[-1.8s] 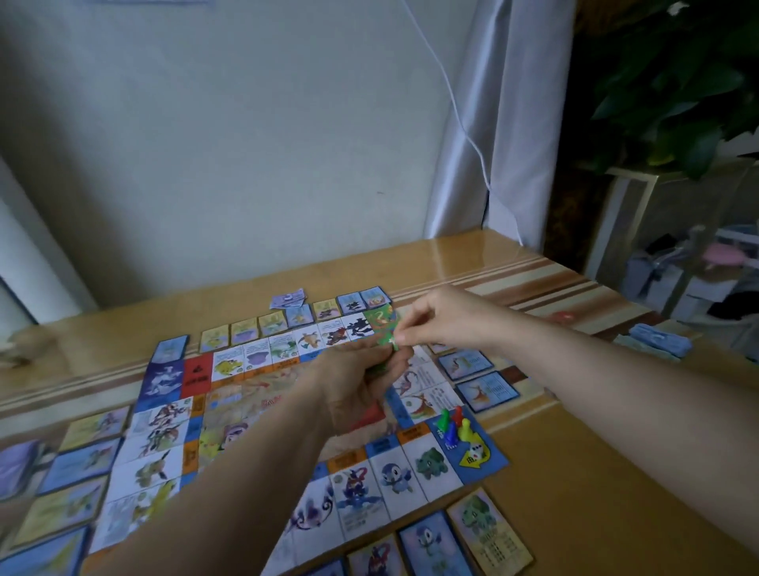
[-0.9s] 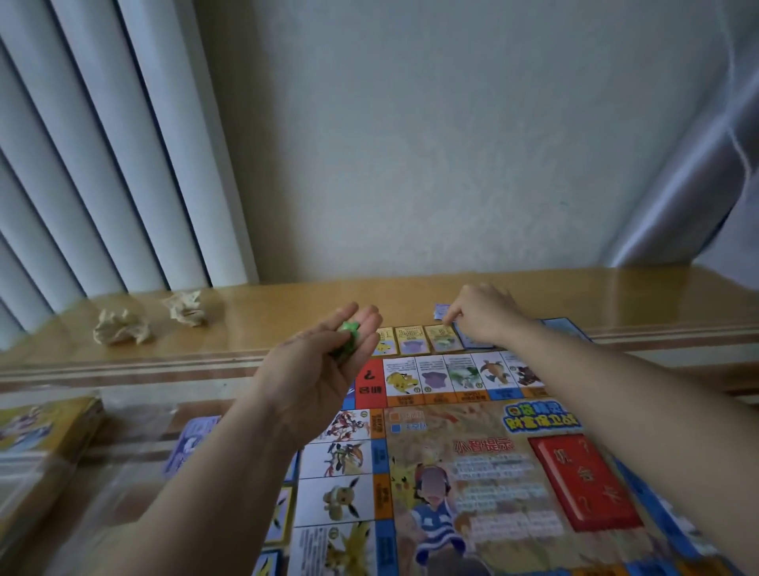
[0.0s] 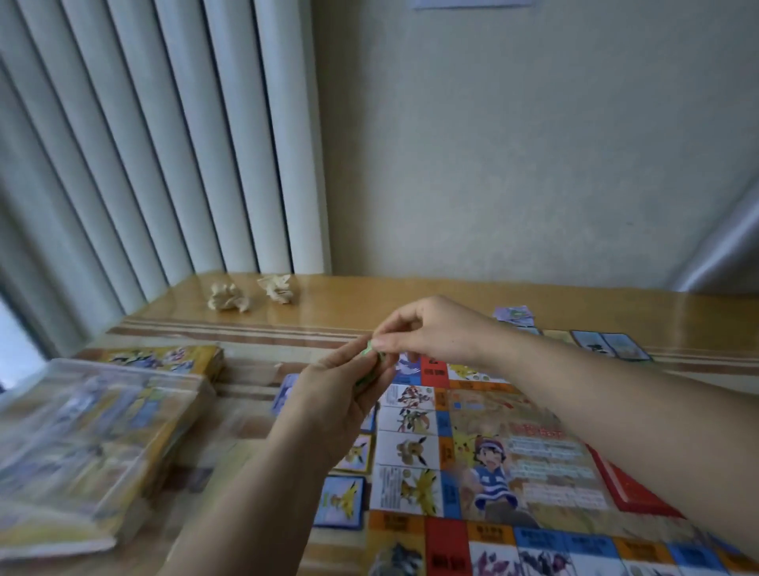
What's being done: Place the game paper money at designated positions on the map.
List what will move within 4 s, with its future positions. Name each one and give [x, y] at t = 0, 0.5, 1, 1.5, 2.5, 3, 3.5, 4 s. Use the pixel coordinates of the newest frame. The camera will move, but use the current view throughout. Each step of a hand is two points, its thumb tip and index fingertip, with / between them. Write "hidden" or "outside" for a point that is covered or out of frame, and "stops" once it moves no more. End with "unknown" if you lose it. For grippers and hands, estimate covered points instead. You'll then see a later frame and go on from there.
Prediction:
green star token: [372, 349] [278, 364] [300, 408] [346, 496] hidden hidden hidden hidden
bunch of green star tokens: [363, 379] [210, 424] [239, 410] [657, 446] outside stops
left hand: [378, 355]/[389, 332] [222, 383]/[241, 364] [236, 394]/[258, 351] [652, 415]/[692, 350] outside outside outside outside
right hand: [367, 338]/[369, 346] [278, 356]/[280, 359] [288, 342]/[285, 357] [642, 430]/[678, 444] outside outside outside outside

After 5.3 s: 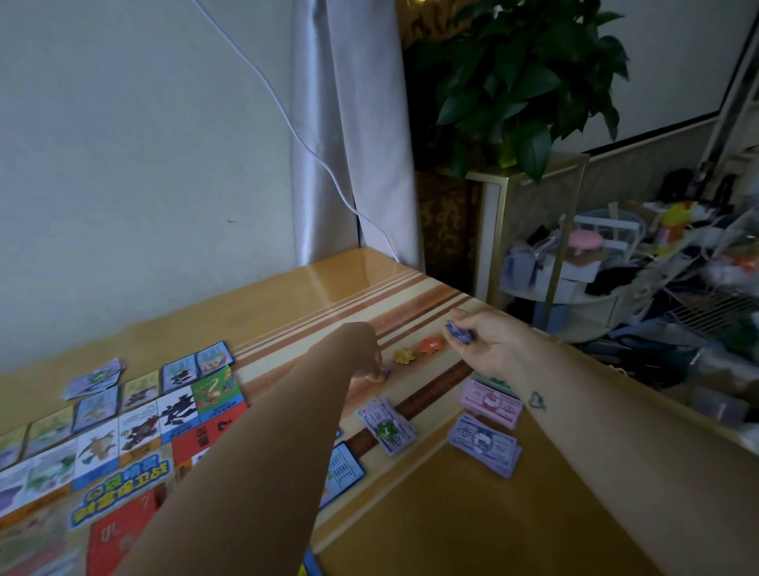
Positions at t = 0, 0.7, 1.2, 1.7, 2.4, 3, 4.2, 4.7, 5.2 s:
purple star token: [384, 373] [383, 369] [377, 364] [377, 361] [376, 364] [375, 361] [225, 510] hidden hidden
purple star token: hidden [398, 382] [398, 382] [398, 382] [398, 382] [397, 382] [330, 424] outside [365, 448]
left hand: [385, 371]/[380, 359] [387, 371]/[372, 366] [375, 360]/[374, 361] [372, 358]/[372, 359] [372, 357]/[373, 360] [373, 357]/[372, 360] [218, 502]/[222, 513] unknown
right hand: [451, 323]/[443, 312] [448, 318]/[440, 303] [400, 347]/[394, 360] [395, 360]/[404, 364] [398, 344]/[407, 366] [395, 380]/[388, 375] [320, 428]/[324, 430] outside [375, 440]/[387, 478]

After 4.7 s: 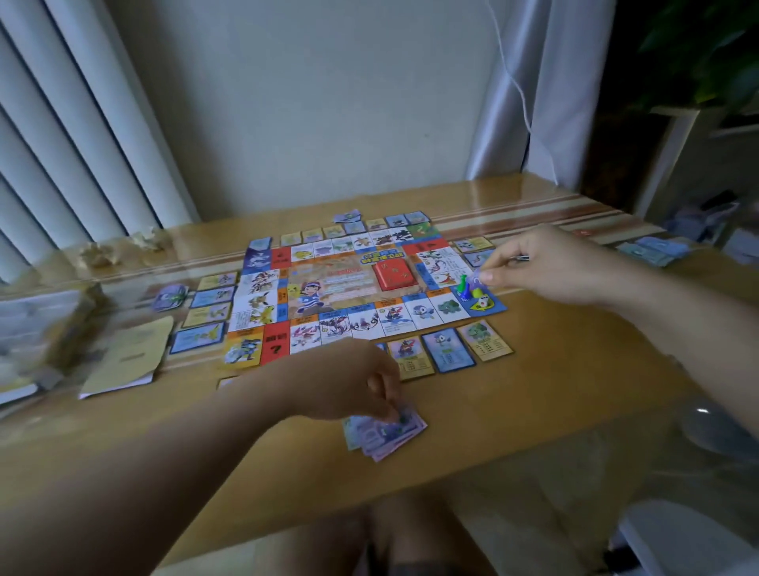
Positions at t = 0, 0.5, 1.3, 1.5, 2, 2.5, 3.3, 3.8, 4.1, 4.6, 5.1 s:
bunch of purple star tokens: hidden hidden hidden [373, 274] [270, 338] [261, 309] [277, 267] [237, 255] [234, 261] [190, 267] [80, 268]
purple star token: [477, 277] [534, 253] hidden hidden hidden hidden hidden hidden hidden hidden hidden
purple star token: hidden hidden hidden hidden hidden hidden [279, 248] [343, 214] [343, 216] hidden hidden
purple star token: hidden hidden hidden hidden hidden hidden hidden [227, 230] [221, 230] [174, 233] [144, 270]
left hand: [405, 416]/[402, 411] [433, 298]/[435, 302] [413, 235]/[456, 248] [357, 268]/[412, 269] [269, 316]/[284, 296] [252, 294]/[283, 277] [274, 254]/[293, 247] [235, 236]/[248, 235] [231, 236]/[243, 235] [187, 242]/[196, 240] [60, 250]/[83, 237]
right hand: [472, 277]/[477, 284] [543, 247]/[549, 264] [426, 211]/[408, 229] [357, 270]/[331, 256] [256, 357]/[220, 332] [251, 314]/[229, 305] [277, 243]/[274, 240] [346, 210]/[344, 213] [339, 202]/[343, 204] [180, 242]/[179, 239] [146, 271]/[153, 268]

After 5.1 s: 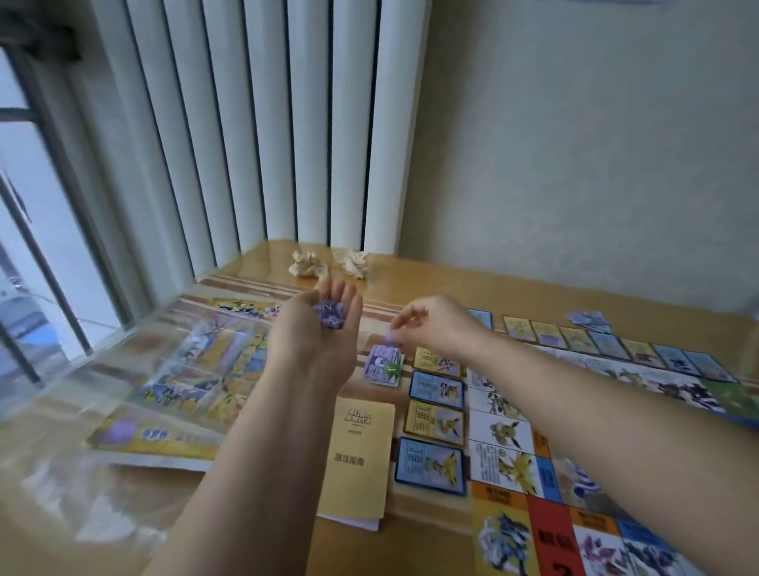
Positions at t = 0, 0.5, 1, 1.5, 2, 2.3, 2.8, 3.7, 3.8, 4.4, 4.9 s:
bunch of purple star tokens: [330, 314] [394, 315] outside outside outside outside outside outside outside outside outside
purple star token: [390, 340] [422, 371] [486, 435] hidden hidden hidden hidden hidden hidden hidden hidden
left hand: [322, 289]/[343, 277] [388, 289]/[413, 278] [738, 498]/outside outside outside outside outside outside outside outside outside
right hand: [384, 335]/[388, 330] [442, 293]/[430, 281] outside/[719, 506] outside outside outside outside outside outside outside outside

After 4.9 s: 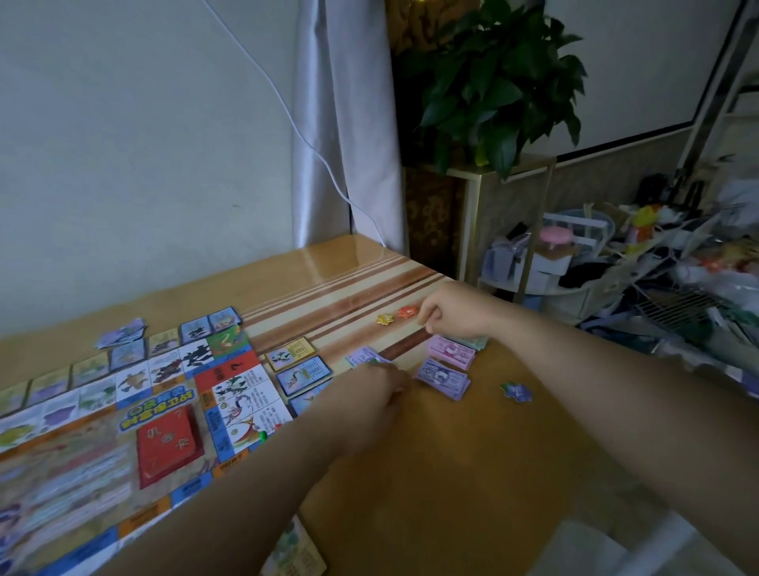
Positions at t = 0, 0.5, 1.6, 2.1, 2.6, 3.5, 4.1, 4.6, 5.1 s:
bunch of yellow star tokens: [385, 318] [385, 318] [383, 317] [428, 271] [423, 270] [408, 280] [249, 563] outside outside
yellow star token: hidden hidden hidden [390, 318] [383, 315] [369, 307] outside outside hidden
left hand: [396, 388]/[419, 384] [346, 335]/[365, 321] [337, 344]/[358, 334] [378, 314]/[390, 304] [389, 319]/[382, 310] [368, 303]/[370, 309] outside outside outside
right hand: [430, 320]/[415, 323] [384, 313]/[367, 313] [379, 325]/[379, 321] [421, 263]/[415, 259] [416, 263]/[411, 259] [400, 272]/[395, 267] [241, 543]/[226, 517] outside outside

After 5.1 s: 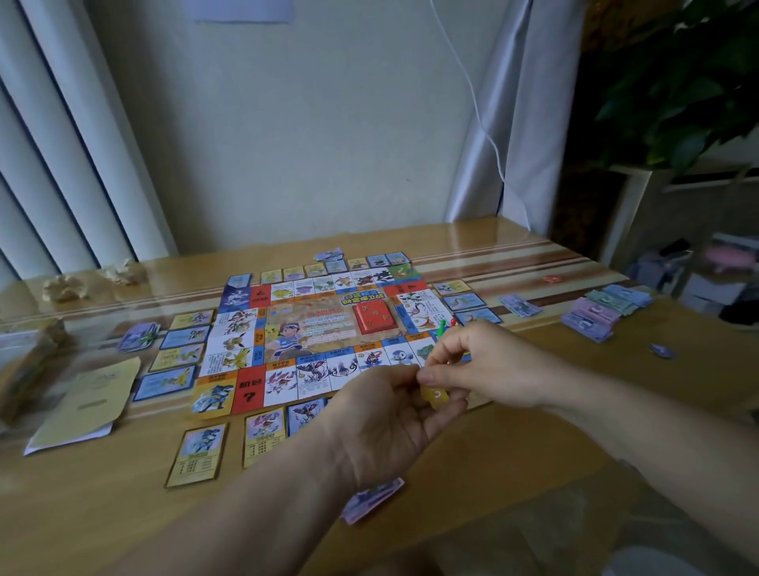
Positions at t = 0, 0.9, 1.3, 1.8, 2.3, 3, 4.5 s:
bunch of yellow star tokens: [434, 393] [456, 290] [429, 284] [311, 273] [239, 236] [124, 305] [554, 287]
yellow star token: hidden hidden hidden [318, 247] [331, 256] stops
yellow star token: hidden hidden hidden hidden [238, 232] [116, 285] hidden
left hand: [426, 367]/[463, 374] [457, 289]/[469, 278] [431, 281]/[435, 283] [312, 258]/[324, 254] [238, 238]/[244, 227] [112, 288]/[129, 282] [507, 319]/[522, 304]
right hand: [408, 379]/[423, 384] [505, 300]/[513, 298] [475, 250]/[475, 256] [317, 244]/[320, 245] [328, 246]/[330, 249] [111, 278]/[108, 278] [557, 280]/[551, 278]

